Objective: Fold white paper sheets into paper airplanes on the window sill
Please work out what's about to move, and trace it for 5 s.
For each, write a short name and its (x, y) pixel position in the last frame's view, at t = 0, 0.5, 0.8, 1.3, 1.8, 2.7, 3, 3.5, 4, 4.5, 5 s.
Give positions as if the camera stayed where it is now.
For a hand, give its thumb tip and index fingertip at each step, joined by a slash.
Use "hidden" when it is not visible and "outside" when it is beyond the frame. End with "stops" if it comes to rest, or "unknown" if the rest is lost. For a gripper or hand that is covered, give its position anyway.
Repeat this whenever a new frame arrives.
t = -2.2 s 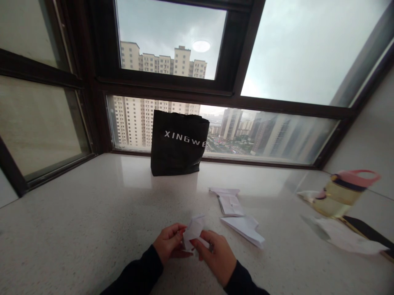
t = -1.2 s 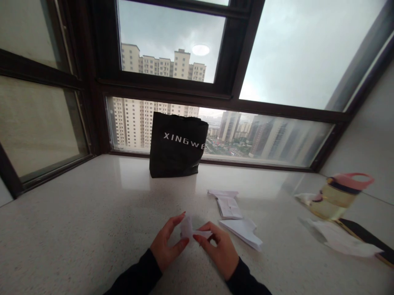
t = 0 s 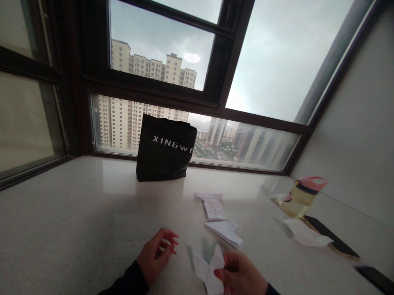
white folded paper with pointed flaps: (210, 270) (227, 263) (227, 260) (229, 266) (229, 265) stops
left hand: (173, 247)/(176, 240) (171, 252)/(177, 247) (171, 254)/(177, 250) (172, 255)/(177, 255) (172, 255)/(178, 255) (169, 252)/(175, 231) (171, 256)/(176, 235) stops
right hand: (211, 273)/(221, 273) (230, 265)/(236, 267) (230, 261)/(234, 264) (232, 268)/(237, 271) (233, 262)/(245, 256) (163, 273)/(162, 238) stops

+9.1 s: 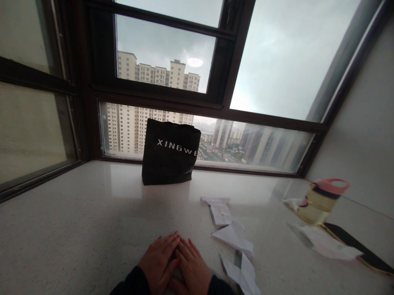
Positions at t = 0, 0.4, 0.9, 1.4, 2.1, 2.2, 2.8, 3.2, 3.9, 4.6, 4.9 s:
left hand: (177, 262)/(182, 242) (177, 261)/(182, 241) (177, 262)/(181, 241) (177, 262)/(181, 241) (177, 261)/(181, 241) (177, 262)/(181, 241) (178, 262)/(181, 241) (168, 257)/(180, 239) (167, 254)/(174, 238) stops

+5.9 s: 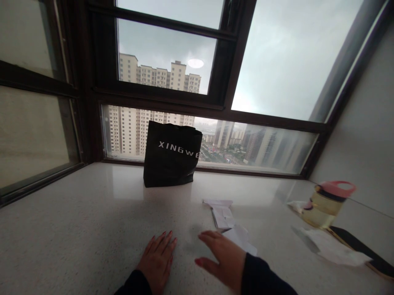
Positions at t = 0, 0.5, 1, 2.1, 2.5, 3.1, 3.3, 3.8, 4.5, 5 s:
white folded paper with pointed flaps: (245, 280) (245, 280) (242, 282) (194, 279) (205, 278) (205, 278) (182, 256) hidden hidden hidden
white triangular paper airplane: (241, 238) (241, 238) (220, 251) (172, 262) (173, 267) (194, 243) (192, 246) (188, 252) (196, 236) hidden
white rectangular folded paper: (223, 218) (223, 218) (206, 228) hidden hidden hidden hidden hidden hidden hidden
small narrow white paper airplane: (218, 203) (218, 203) (193, 210) (172, 232) hidden hidden hidden hidden hidden hidden
left hand: (168, 259)/(178, 241) (167, 258)/(178, 241) (167, 254)/(174, 238) (153, 227)/(159, 214) unknown
right hand: (198, 260)/(196, 238) (226, 202)/(224, 198) (197, 220)/(197, 207) (197, 251)/(187, 232) (210, 233)/(213, 220) (212, 231)/(218, 208) (198, 266)/(187, 242) (202, 252)/(206, 223) (207, 238)/(205, 220) (208, 237)/(203, 227)

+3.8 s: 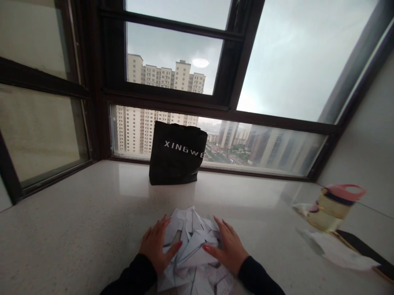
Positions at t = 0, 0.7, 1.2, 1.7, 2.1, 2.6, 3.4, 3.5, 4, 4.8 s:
white triangular paper airplane: (192, 248) (200, 233) hidden hidden hidden hidden hidden hidden hidden hidden
left hand: (173, 244)/(170, 221) (170, 230)/(170, 212) (182, 249)/(179, 220) (192, 281)/(188, 235) (173, 235)/(174, 218) (166, 231)/(171, 215) (193, 269)/(196, 245) (193, 270)/(199, 248) (179, 248)/(184, 226) (194, 286)/(194, 242)
right hand: (205, 248)/(210, 221) (211, 235)/(209, 218) (212, 234)/(207, 225) (201, 277)/(195, 233) (214, 234)/(209, 222) (207, 245)/(201, 230) (204, 242)/(205, 243) (210, 236)/(214, 238) (219, 250)/(206, 247) (211, 267)/(207, 235)

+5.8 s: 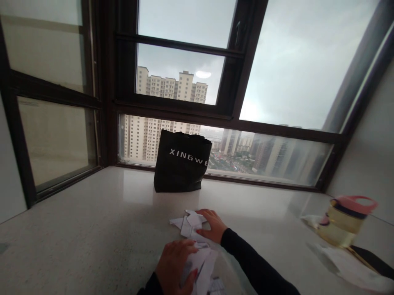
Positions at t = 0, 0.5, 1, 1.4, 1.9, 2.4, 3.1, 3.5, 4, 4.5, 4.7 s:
left hand: (197, 272)/(199, 255) (191, 274)/(198, 268) (191, 288)/(198, 261) (177, 248)/(178, 232) (188, 266)/(191, 243) (172, 237)/(175, 225) (176, 240)/(178, 222) (190, 277)/(187, 240) (186, 256)/(181, 226) (167, 232)/(170, 220) (181, 249)/(182, 232)
right hand: (199, 233)/(196, 216) (192, 228)/(194, 209) (191, 216)/(191, 214) (200, 245)/(196, 226) outside/(193, 253) outside/(211, 237) (214, 252)/(210, 227) (208, 240)/(207, 238) (205, 230)/(206, 217) outside/(200, 264) outside/(204, 259)

